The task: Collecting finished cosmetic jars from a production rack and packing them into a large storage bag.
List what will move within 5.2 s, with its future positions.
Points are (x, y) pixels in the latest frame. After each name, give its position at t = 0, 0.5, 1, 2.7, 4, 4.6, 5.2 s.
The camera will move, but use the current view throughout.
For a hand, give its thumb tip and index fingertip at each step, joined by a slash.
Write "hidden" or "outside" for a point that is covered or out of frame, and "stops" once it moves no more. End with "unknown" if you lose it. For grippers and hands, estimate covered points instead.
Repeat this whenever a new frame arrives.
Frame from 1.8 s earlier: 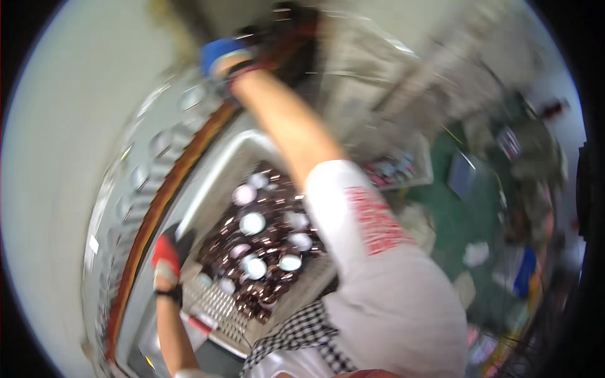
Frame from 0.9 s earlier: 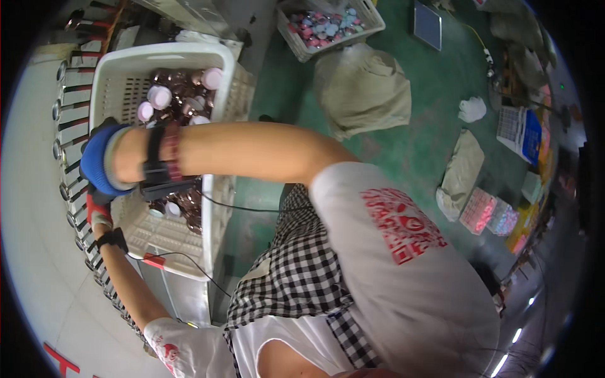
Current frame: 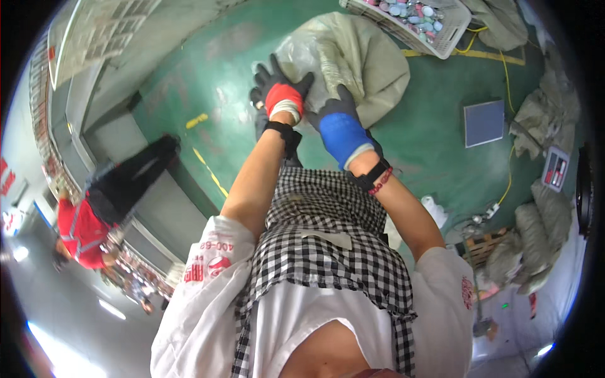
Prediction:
large beige woven sack with clear plastic liner: (345, 64) (332, 101) (348, 97) (362, 81) (361, 121) (354, 118) (366, 121)
left hand: (317, 79)/(275, 56) (328, 119)/(327, 110) (311, 156)/(301, 155) (357, 131)/(350, 129) (313, 147)/(308, 137) (295, 146)/(285, 136) (310, 146)/(291, 137)
right hand: (326, 118)/(323, 118) (396, 122)/(419, 97) (408, 94)/(390, 75) (431, 38)/(409, 19) outside outside (361, 5)/outside

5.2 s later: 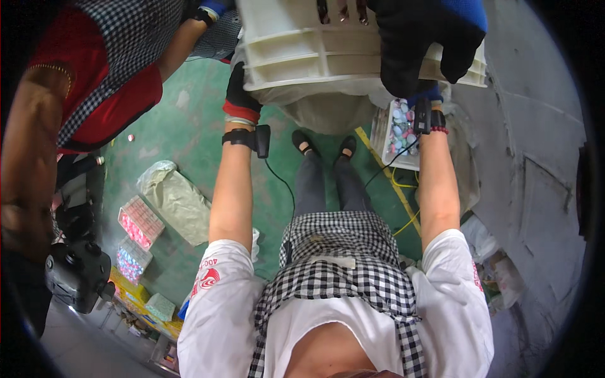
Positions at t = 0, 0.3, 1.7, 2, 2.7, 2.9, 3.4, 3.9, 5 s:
large beige woven sack with clear plastic liner: (328, 104) (328, 98) (318, 121) (329, 127) (313, 138) (337, 135) (340, 128) (321, 137) (309, 146)
left hand: (257, 82)/(254, 65) (241, 68)/(253, 59) (251, 172)/(243, 151) (251, 154)/(254, 144) (248, 196)/(242, 186) (260, 157)/(268, 155) (261, 151)/(279, 142) (261, 158)/(264, 145) (229, 172)/(235, 161)
right hand: (397, 78)/(401, 57) (412, 63)/(394, 54) (377, 166)/(373, 151) (378, 190)/(376, 176) (432, 150)/(444, 135) (334, 158)/(329, 143) (434, 124)/(453, 118) (322, 198)/(331, 194) (352, 141)/(356, 128)

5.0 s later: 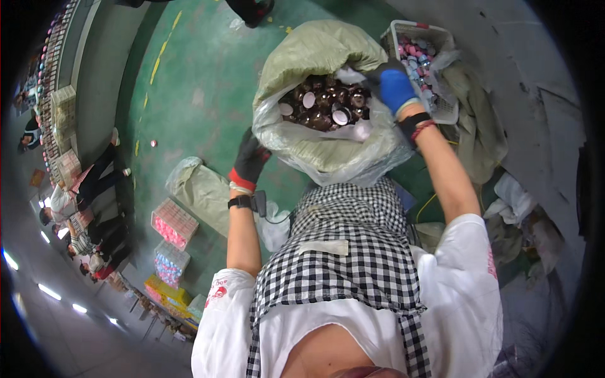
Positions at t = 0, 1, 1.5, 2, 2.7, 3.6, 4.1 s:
large beige woven sack with clear plastic liner: (326, 102) (323, 120) (326, 98) (326, 98) (328, 98) (332, 77) (315, 80)
left hand: (251, 139)/(256, 130) (205, 100)/(207, 98) (300, 62)/(294, 46) (259, 37)/(241, 22) (281, 43)/(286, 33) (284, 96)/(285, 86) (203, 97)/(209, 88)
right hand: (367, 87)/(368, 74) (410, 38)/(409, 41) (365, 140)/(344, 101) (370, 166)/(355, 145) (376, 97)/(373, 87) (369, 112)/(376, 102) (366, 113)/(370, 102)

